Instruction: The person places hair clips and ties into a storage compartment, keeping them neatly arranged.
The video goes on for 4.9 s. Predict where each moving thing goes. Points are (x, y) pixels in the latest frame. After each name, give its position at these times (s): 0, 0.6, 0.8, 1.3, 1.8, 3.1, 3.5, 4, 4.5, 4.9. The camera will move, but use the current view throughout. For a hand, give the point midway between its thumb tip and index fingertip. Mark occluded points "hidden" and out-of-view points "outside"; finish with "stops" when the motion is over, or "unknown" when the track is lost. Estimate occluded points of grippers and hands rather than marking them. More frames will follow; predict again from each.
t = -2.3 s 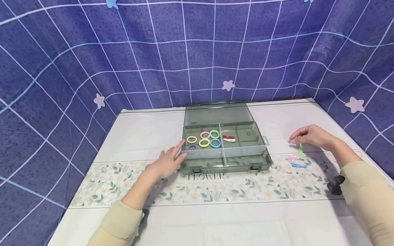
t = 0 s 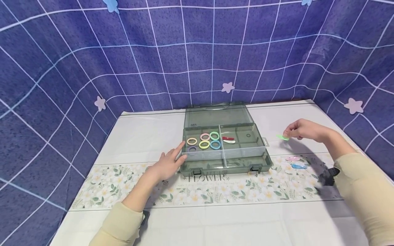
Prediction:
green hair clip: (283, 138) (253, 131) (245, 132) (233, 142) (230, 145) stops
right hand: (280, 137) (251, 130) (243, 132) (232, 140) (228, 143) (240, 132) (265, 133) (285, 149) (290, 160) (290, 159)

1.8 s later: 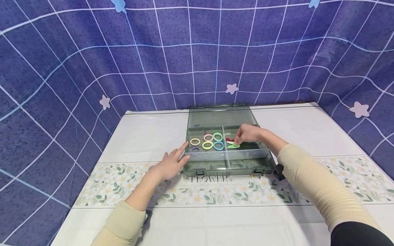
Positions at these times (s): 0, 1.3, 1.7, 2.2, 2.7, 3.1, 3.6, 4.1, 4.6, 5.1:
pink hair clip: (296, 162) (296, 162) (296, 162) (296, 162) (296, 162) (296, 162) (295, 154) (285, 143) (267, 134) (251, 136)
right hand: (231, 144) (244, 133) (269, 135) (289, 152) (294, 163) (294, 162) (291, 154) (281, 143) (265, 135) (249, 136)

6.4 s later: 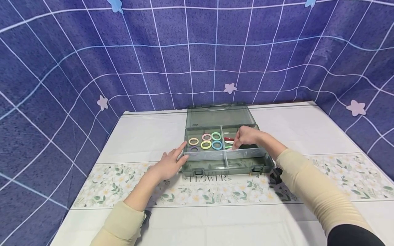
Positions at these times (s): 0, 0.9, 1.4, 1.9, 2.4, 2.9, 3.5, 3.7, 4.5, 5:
blue hair clip: (300, 168) (300, 168) (300, 168) (300, 168) (299, 167) (298, 167) (292, 160) (285, 149) (255, 134) (247, 136)
right hand: (230, 148) (237, 143) (255, 137) (280, 152) (293, 165) (294, 167) (289, 159) (282, 149) (251, 133) (242, 135)

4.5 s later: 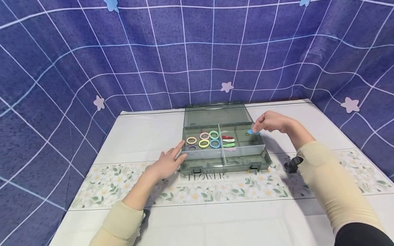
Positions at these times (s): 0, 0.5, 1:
blue hair clip: (252, 132) (245, 134) (242, 138)
right hand: (249, 131) (240, 133) (237, 138)

